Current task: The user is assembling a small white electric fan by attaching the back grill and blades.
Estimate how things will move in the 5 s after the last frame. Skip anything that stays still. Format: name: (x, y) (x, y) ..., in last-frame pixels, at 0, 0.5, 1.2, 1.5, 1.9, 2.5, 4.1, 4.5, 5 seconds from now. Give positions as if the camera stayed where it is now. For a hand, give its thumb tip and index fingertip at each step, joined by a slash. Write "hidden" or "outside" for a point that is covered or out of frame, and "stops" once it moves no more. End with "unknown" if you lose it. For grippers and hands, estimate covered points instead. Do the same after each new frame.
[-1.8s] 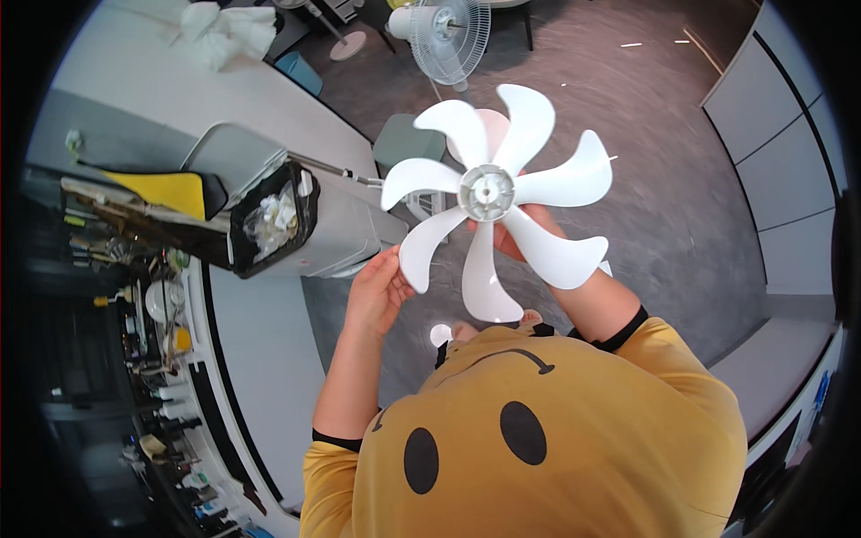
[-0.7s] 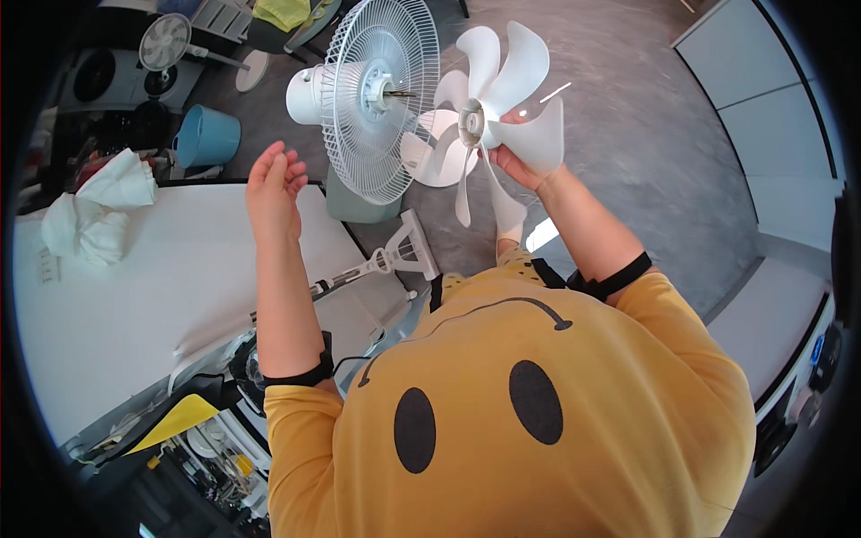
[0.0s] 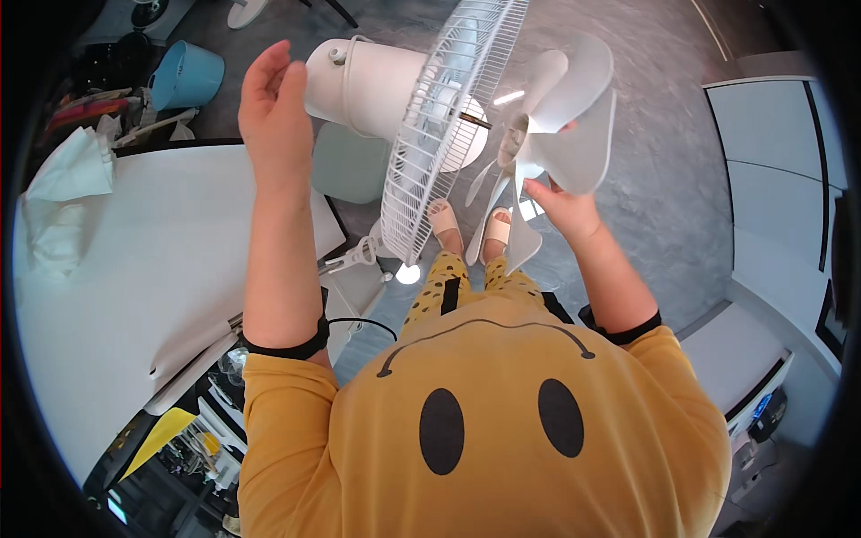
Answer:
white seven-blade fan propeller: (522, 143) (504, 134) (507, 137) (512, 136) (508, 135) (504, 134) (511, 137) (506, 130) (530, 152)
left hand: (292, 65)/(281, 46) (330, 46)/(318, 34) (337, 53)/(318, 47) (340, 53)/(319, 45) (339, 57)/(318, 48) (342, 58)/(318, 50) (350, 71)/(331, 51) (348, 72)/(331, 52) (340, 72)/(328, 53)
right hand: (519, 185)/(547, 128) (497, 178)/(522, 128) (499, 178)/(518, 119) (501, 173)/(525, 115) (511, 160)/(519, 123) (502, 173)/(519, 113) (497, 160)/(505, 119) (505, 145)/(503, 113) (544, 151)/(529, 138)

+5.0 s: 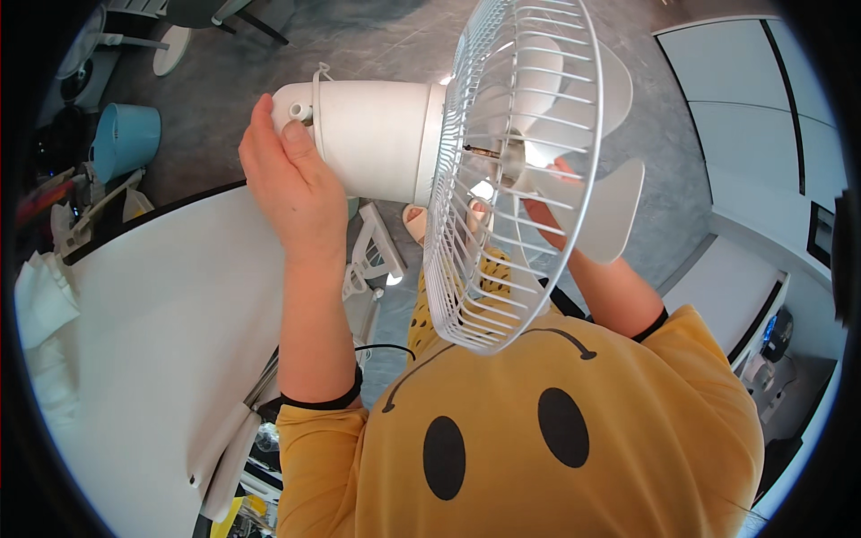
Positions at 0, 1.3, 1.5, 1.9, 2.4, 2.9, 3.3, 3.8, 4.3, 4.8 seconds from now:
white seven-blade fan propeller: (525, 161) (513, 157) (510, 155) (518, 151) (514, 154) (517, 157) (511, 153) (504, 161) (506, 159) (497, 157)
right hand: (543, 161)/(518, 143) (534, 156)/(512, 139) (533, 163)/(513, 139) (521, 175)/(518, 134) (530, 177)/(512, 145) (534, 181)/(521, 146) (507, 196)/(516, 124) (493, 203)/(499, 120) (501, 177)/(502, 114) (499, 175)/(492, 129)

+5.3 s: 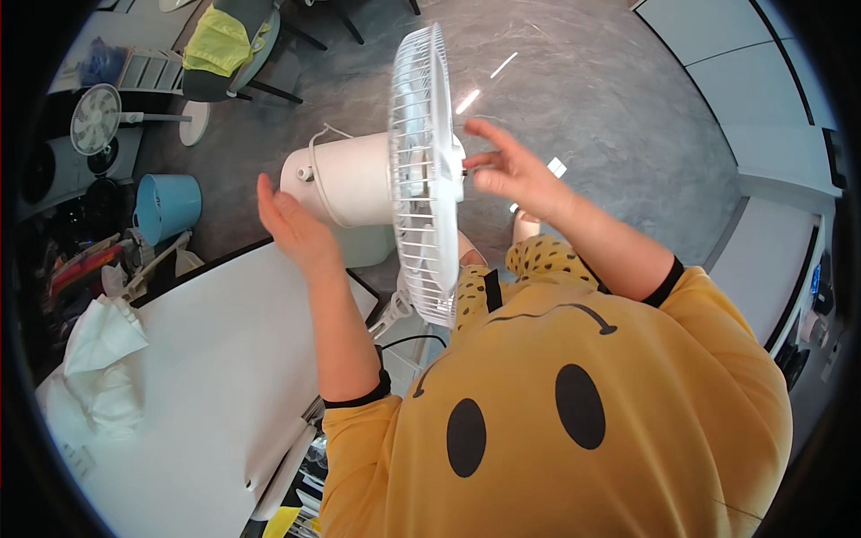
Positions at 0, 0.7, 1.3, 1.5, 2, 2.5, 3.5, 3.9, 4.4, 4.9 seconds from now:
small white blade cap nut: hidden hidden hidden hidden hidden outside (519, 100) (471, 149) (470, 160) (461, 156)
left hand: (282, 195)/(269, 177) (353, 345)/(286, 308) (293, 387)/(275, 379) (325, 373)/(323, 379) (606, 435)/(594, 422) (672, 378)/(672, 373) (530, 338)/(497, 369) (455, 306)/(358, 332) (454, 266)/(391, 224) (450, 263)/(386, 225)
right hand: (484, 168)/(477, 124) (577, 35)/(568, 38) outside outside outside outside (528, 83)/(492, 109) (478, 133)/(451, 145) (480, 176)/(469, 140) (466, 180)/(464, 144)

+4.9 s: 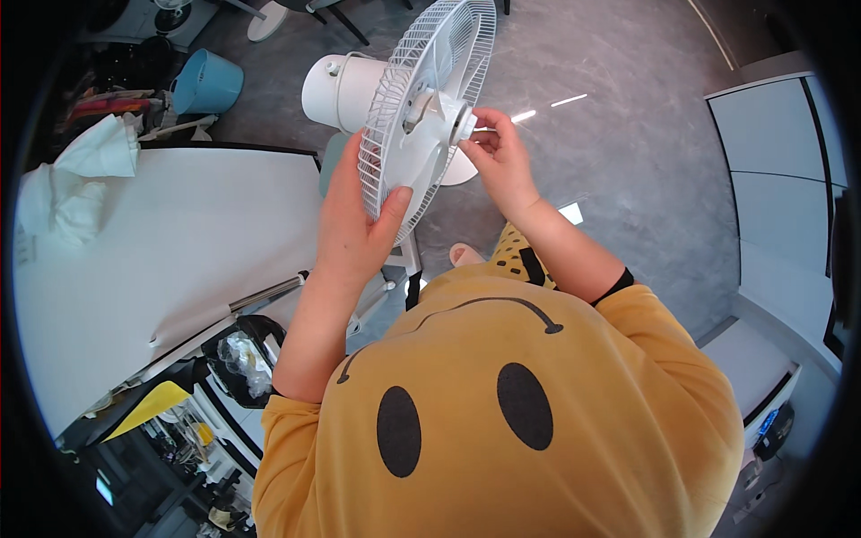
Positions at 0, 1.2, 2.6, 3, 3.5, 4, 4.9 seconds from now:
left hand: (404, 189)/(367, 135) (385, 140)/(341, 75) (379, 147)/(364, 74) stops
right hand: (460, 145)/(472, 115) (448, 126)/(449, 152) (450, 147)/(465, 114) (456, 137)/(464, 119) (452, 151)/(459, 120) stops

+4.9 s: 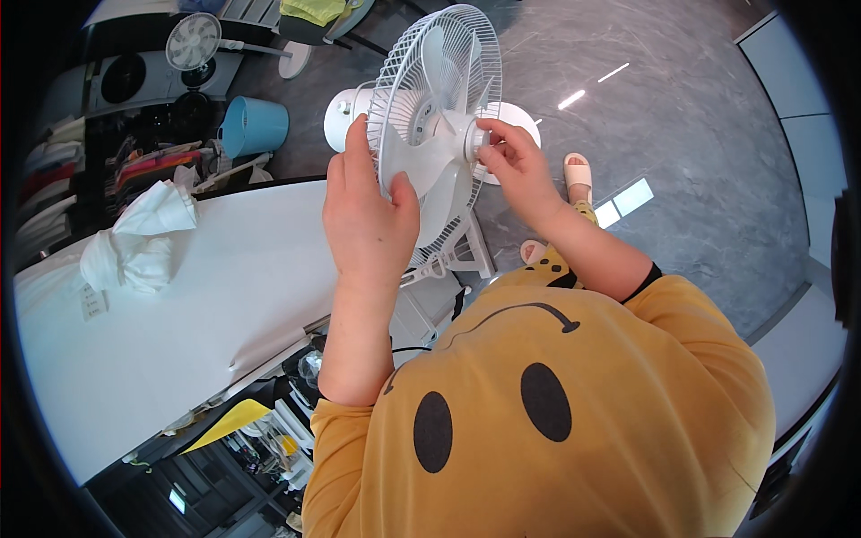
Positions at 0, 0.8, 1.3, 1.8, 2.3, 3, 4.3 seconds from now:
white seven-blade fan propeller: (455, 136) (455, 136) (455, 136) (455, 136) (455, 136) (447, 121) (441, 120)
left hand: (393, 181)/(361, 120) (395, 184)/(362, 122) (397, 181)/(368, 123) (404, 182)/(367, 118) (388, 176)/(365, 107) (447, 171)/(437, 133) (440, 166)/(432, 157)
right hand: (478, 162)/(481, 124) (483, 202)/(476, 175) (487, 175)/(483, 154) (476, 137)/(487, 138) (470, 153)/(486, 126) (468, 139)/(482, 134) (467, 163)/(471, 139)

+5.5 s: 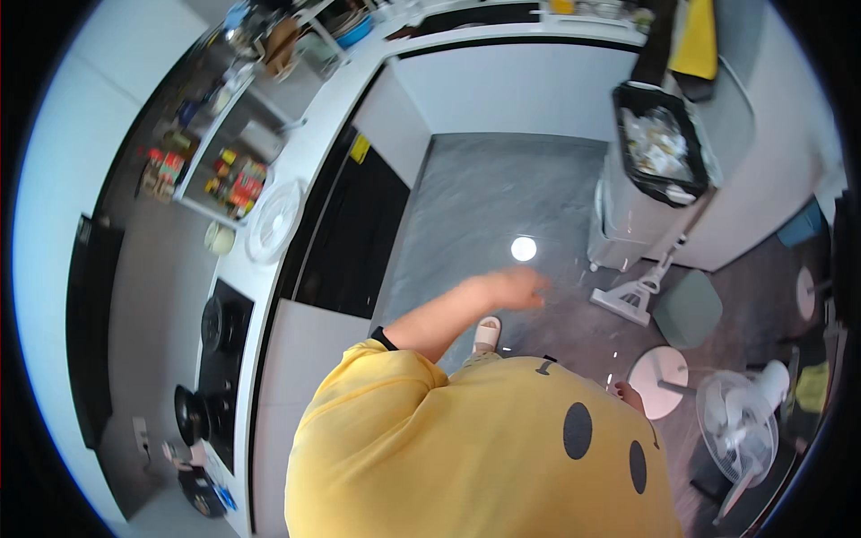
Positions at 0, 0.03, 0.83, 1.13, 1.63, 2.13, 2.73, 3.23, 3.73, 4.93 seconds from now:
white round front fan grille: (274, 221) (274, 221) (277, 200) (361, 151) (673, 410) outside hidden hidden (750, 486) (762, 482)
left hand: (535, 299)/(542, 281) (521, 284)/(525, 265) (300, 237)/(299, 235) (337, 224)/(338, 208) (480, 246)/(513, 221) (636, 396)/(684, 401) (660, 475)/(682, 465) (717, 436)/(736, 422) (724, 432)/(746, 415) (739, 434)/(763, 410)
right hand: (610, 398)/(619, 387) (607, 392)/(616, 381) (521, 304)/(529, 292) (539, 308)/(549, 292) (682, 388)/(677, 347) (618, 475)/(635, 472) (661, 524)/(684, 527) (689, 499)/(684, 488) (705, 454)/(706, 426) (712, 450)/(716, 430)

